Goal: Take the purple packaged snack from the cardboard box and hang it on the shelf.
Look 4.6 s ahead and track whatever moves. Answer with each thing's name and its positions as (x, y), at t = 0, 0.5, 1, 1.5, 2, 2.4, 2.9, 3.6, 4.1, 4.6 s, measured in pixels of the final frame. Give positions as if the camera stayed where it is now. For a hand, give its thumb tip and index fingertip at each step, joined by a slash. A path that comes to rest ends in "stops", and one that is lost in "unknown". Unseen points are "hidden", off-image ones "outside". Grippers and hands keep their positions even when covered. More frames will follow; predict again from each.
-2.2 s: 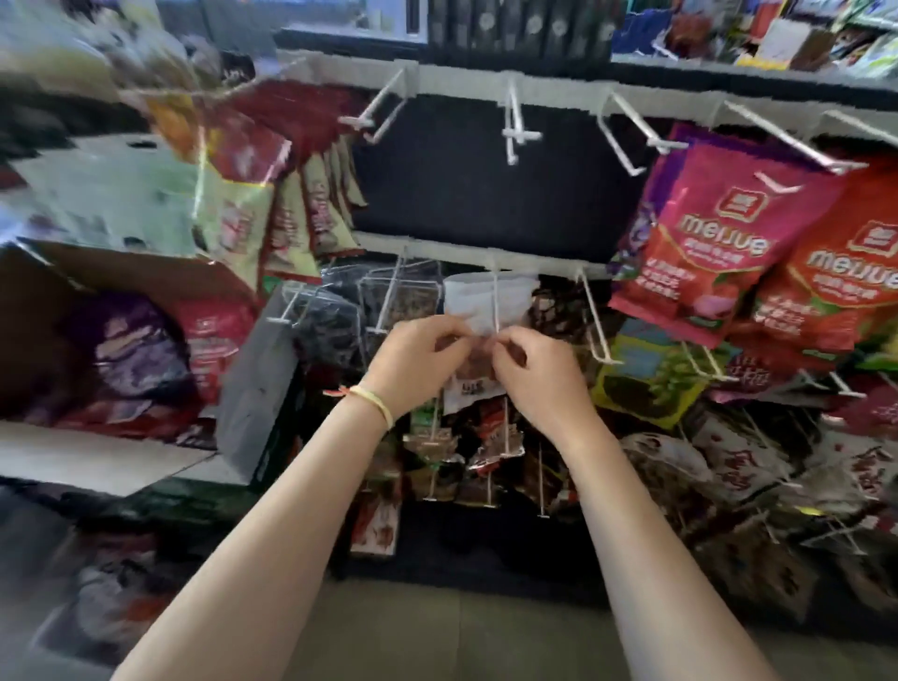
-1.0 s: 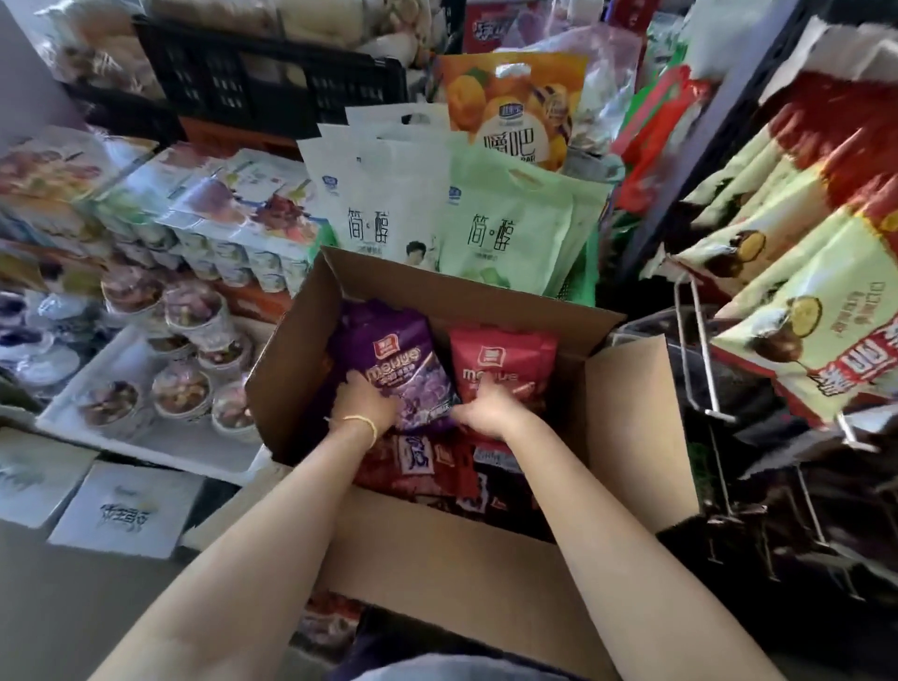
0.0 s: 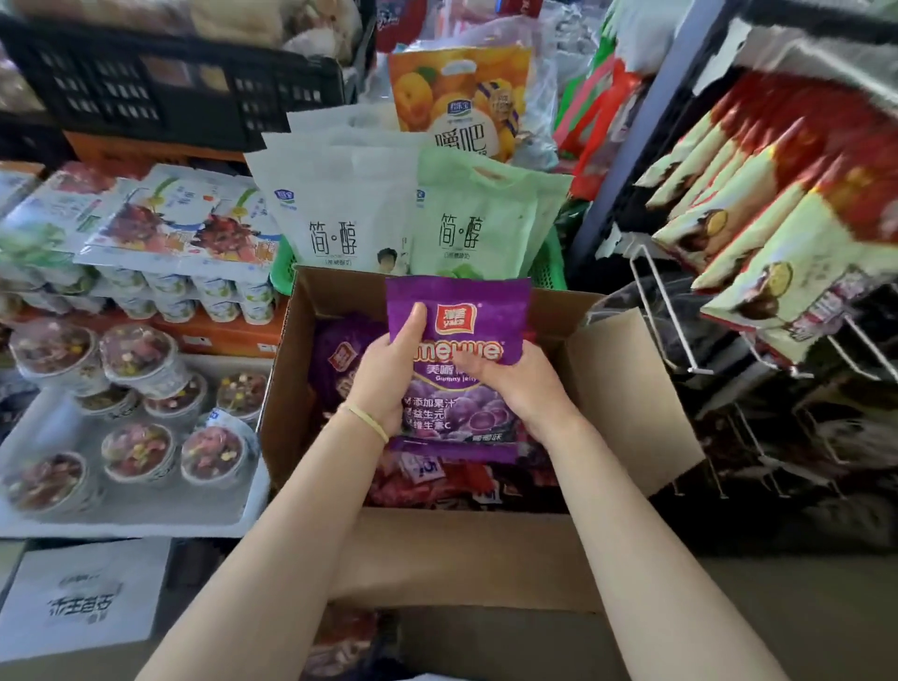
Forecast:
purple grape gummy bag: (456, 368) outside outside outside outside outside stops
left hand: (426, 305)/(445, 329) outside outside outside outside outside outside (646, 464)/(654, 461) (493, 384)/(485, 388) (472, 393)/(457, 388)
right hand: (453, 361)/(460, 338) outside outside outside outside outside outside (706, 466)/(685, 464) (520, 369)/(548, 345) (493, 382)/(501, 376)

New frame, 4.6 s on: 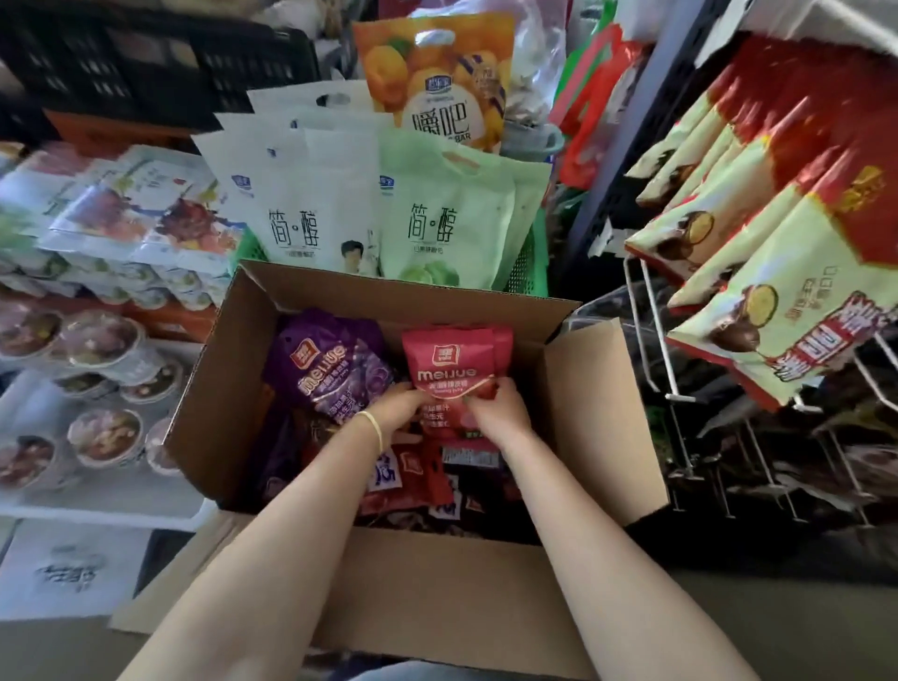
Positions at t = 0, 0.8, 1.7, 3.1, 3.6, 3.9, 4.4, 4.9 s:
pink lychee gummy bag: (450, 382) (463, 341) outside outside outside outside outside outside
left hand: (439, 399)/(428, 391) (457, 285)/(466, 285) outside outside outside outside outside outside
right hand: (459, 390)/(470, 383) (502, 338)/(488, 340) outside outside outside outside outside outside

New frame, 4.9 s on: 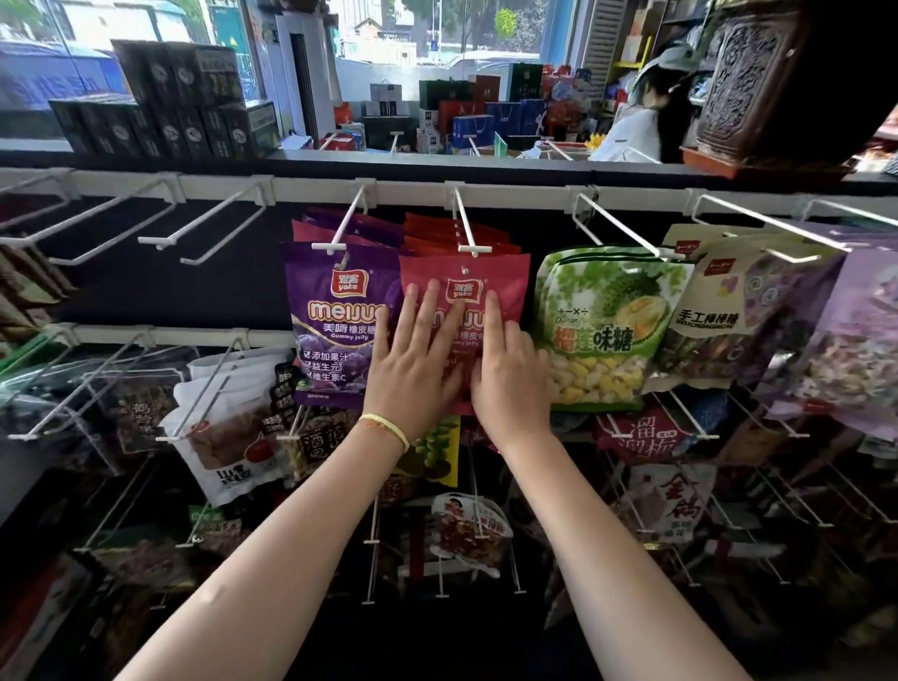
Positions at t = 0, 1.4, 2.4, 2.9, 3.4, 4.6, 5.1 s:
pink lychee gummy bag: (462, 330) hidden hidden hidden (478, 316) stops
pink lychee gummy bag: outside outside outside outside outside (327, 347) (342, 337)
left hand: (457, 360)/(453, 300) outside outside outside outside (320, 268)/(322, 270) (327, 270)/(328, 277)
right hand: (480, 358)/(496, 295) outside outside outside outside (348, 277)/(367, 278) (352, 272)/(362, 276)

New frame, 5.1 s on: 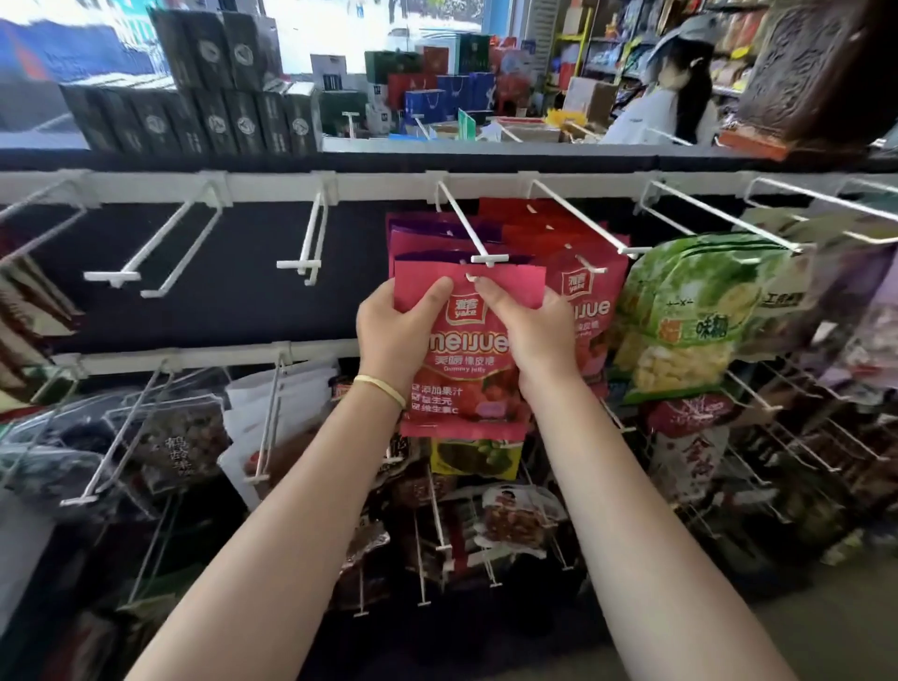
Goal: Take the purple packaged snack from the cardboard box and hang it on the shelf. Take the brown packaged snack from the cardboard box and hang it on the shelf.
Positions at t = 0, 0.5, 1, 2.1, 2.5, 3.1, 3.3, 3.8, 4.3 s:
red strawberry candy bag: outside outside outside outside outside outside outside outside (315, 400)
left hand: (445, 279)/(438, 286) (372, 409)/(373, 410) outside outside outside outside outside outside (282, 299)/(299, 313)
right hand: (479, 280)/(486, 284) (472, 394)/(483, 413) outside outside outside outside outside outside/(1, 437) (329, 301)/(332, 305)

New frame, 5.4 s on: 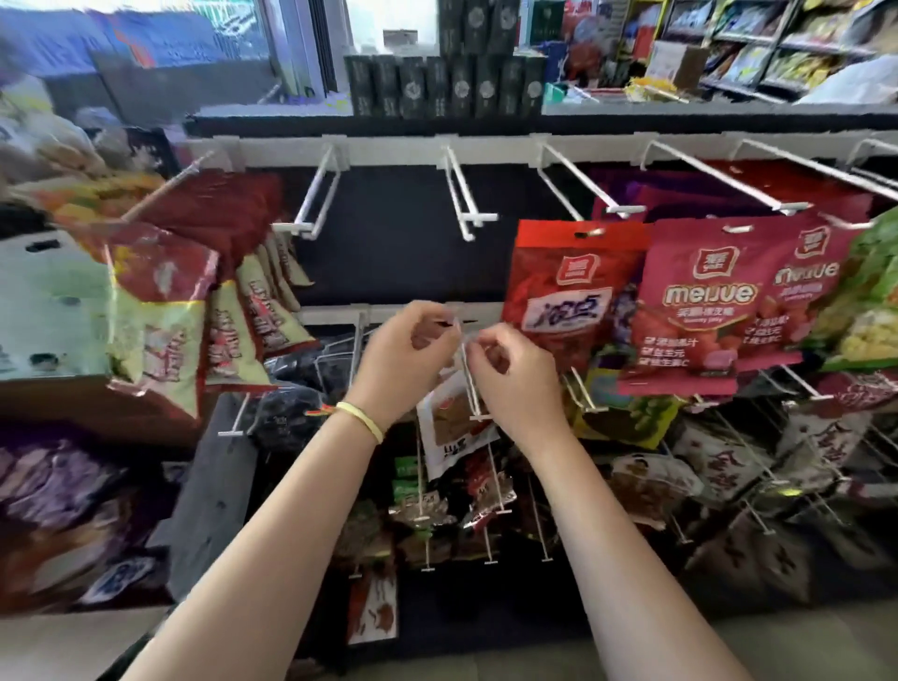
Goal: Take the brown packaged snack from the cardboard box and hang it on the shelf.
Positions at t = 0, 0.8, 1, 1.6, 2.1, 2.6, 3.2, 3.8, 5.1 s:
brown candy bag: (119, 579) (119, 579) (117, 582) (81, 546) (6, 482) (455, 420) (586, 319) (579, 316) hidden
left hand: (453, 336)/(454, 320) (40, 585)/(49, 572) (36, 578)/(44, 571) (24, 545)/(40, 548) outside (436, 338)/(447, 341) (571, 245)/(565, 252) (562, 261)/(553, 271) outside
right hand: (474, 342)/(469, 353) (28, 588)/(87, 557) (101, 582)/(173, 565) (52, 527)/(90, 481) outside (473, 349)/(477, 340) (616, 231)/(616, 245) (606, 245)/(644, 243) (21, 538)/(42, 535)

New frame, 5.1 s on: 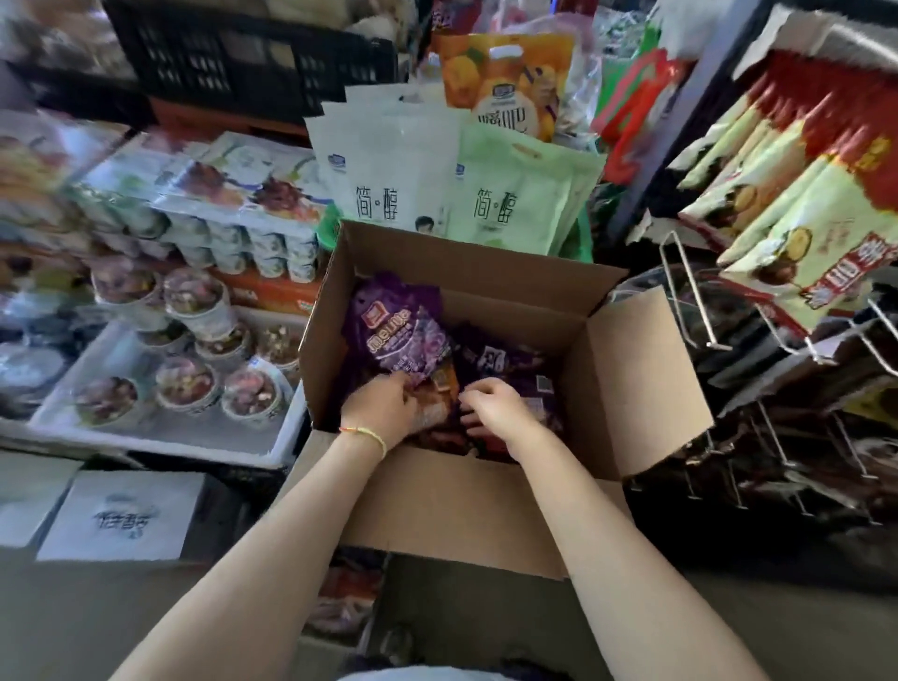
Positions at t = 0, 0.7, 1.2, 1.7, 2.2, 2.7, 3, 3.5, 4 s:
purple grape gummy bag: (397, 331) (403, 328) (469, 337) (619, 282) outside outside outside outside outside
left hand: (410, 398)/(404, 390) (396, 346)/(401, 345) (444, 340)/(423, 321) (588, 283)/(597, 296) outside outside outside outside outside
right hand: (460, 393)/(462, 394) (459, 355)/(455, 357) (470, 352)/(476, 348) (628, 322)/(634, 296) outside outside outside outside outside

